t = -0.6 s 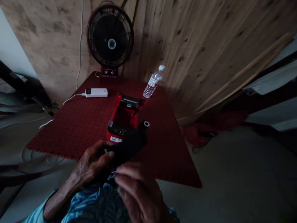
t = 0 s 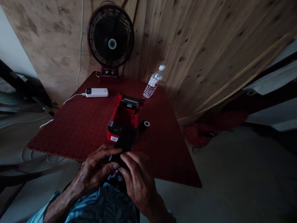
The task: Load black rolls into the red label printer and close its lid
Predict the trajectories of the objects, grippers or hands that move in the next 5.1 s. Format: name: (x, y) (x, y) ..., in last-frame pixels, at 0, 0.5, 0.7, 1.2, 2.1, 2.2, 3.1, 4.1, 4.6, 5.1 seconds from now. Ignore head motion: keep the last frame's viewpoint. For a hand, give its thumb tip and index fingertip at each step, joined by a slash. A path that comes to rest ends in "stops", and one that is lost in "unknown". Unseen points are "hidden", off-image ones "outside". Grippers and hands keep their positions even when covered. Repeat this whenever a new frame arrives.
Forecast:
black roll with white core: (118, 158) (124, 159) (126, 160) (134, 117) (123, 120) (123, 120) (122, 121) hidden hidden hidden
left hand: (117, 164)/(120, 151) (113, 175)/(121, 172) (115, 175)/(125, 169) (103, 139)/(108, 130) (104, 135)/(109, 132) (104, 135)/(109, 132) (104, 132)/(106, 124) (116, 108)/(116, 98) (115, 109)/(118, 104) (108, 121)/(116, 114)
right hand: (124, 166)/(120, 154) (136, 173)/(126, 157) (130, 168)/(125, 158) (138, 119)/(134, 113) (130, 119)/(125, 118) (129, 119)/(124, 119) (126, 120)/(122, 119) (120, 143)/(115, 135) (121, 146)/(117, 138) (137, 133)/(133, 122)

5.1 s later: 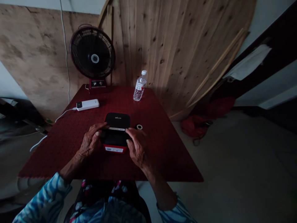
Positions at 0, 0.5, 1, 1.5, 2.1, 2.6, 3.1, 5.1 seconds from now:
black roll with white core: hidden hidden hidden hidden (113, 124) (118, 125) (123, 124) (118, 121)
left hand: (99, 133)/(107, 124) (98, 133)/(97, 121) (103, 129)/(102, 115) (104, 129)/(103, 116) (101, 128)/(101, 118) (112, 128)/(112, 123) (111, 116)/(112, 119) (108, 122)/(112, 115)
right hand: (129, 140)/(124, 130) (144, 143)/(139, 137) (135, 153)/(131, 150) stops

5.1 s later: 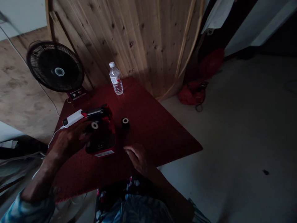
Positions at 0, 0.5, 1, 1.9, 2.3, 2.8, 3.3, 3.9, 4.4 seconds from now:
black roll with white core: (94, 128) (66, 144) stops
black roll with white core: (125, 124) (125, 124) (125, 124) (136, 125) (115, 124) (103, 130) (104, 131) (102, 134) (101, 133)
left hand: (89, 132)/(91, 124) (67, 143)/(66, 137) unknown
right hand: (128, 151)/(123, 150) (128, 151)/(123, 150) (134, 133)/(131, 128) (137, 117)/(126, 120) (113, 126)/(109, 120) (105, 132)/(102, 130) (104, 132)/(102, 132) (102, 137)/(99, 142) (100, 136)/(98, 140)

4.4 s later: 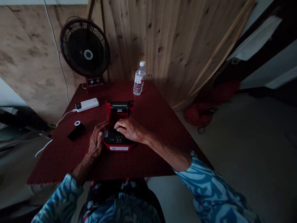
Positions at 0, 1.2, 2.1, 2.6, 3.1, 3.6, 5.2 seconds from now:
left hand: (101, 133)/(108, 124) (97, 112)/(110, 114) (100, 134)/(112, 127) (105, 130)/(104, 116) (106, 132)/(106, 116) (107, 131)/(107, 118) unknown
right hand: (117, 129)/(114, 132) (117, 152)/(113, 144) (131, 139)/(127, 131) (140, 138)/(135, 130) (138, 140)/(133, 131) (141, 139)/(136, 131) (130, 122)/(126, 122)

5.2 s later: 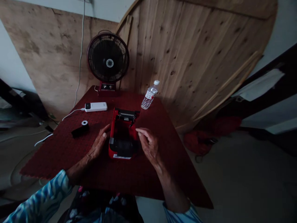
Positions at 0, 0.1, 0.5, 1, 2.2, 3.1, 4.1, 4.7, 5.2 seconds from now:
black roll with white core: (85, 126) (85, 126) (85, 126) (85, 126) (85, 126) (97, 129) (120, 130) (123, 135) (123, 135)
black roll with white core: (123, 133) (123, 133) (123, 134) (127, 135) (152, 136) (151, 134) stops
right hand: (137, 134)/(132, 133) (130, 133)/(125, 133) (124, 137)/(120, 137) (128, 137)/(123, 131) (152, 136)/(154, 128) (155, 139)/(154, 132) (154, 139)/(150, 134) stops

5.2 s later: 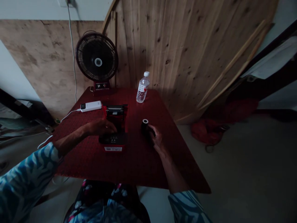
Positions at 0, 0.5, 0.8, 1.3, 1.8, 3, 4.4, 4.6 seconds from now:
right hand: (149, 131)/(146, 126) (148, 131)/(146, 126) (148, 131)/(146, 127) (149, 133)/(146, 127) (149, 131)/(146, 127) (150, 131)/(148, 126) (125, 135)/(119, 127) (126, 138)/(120, 127)

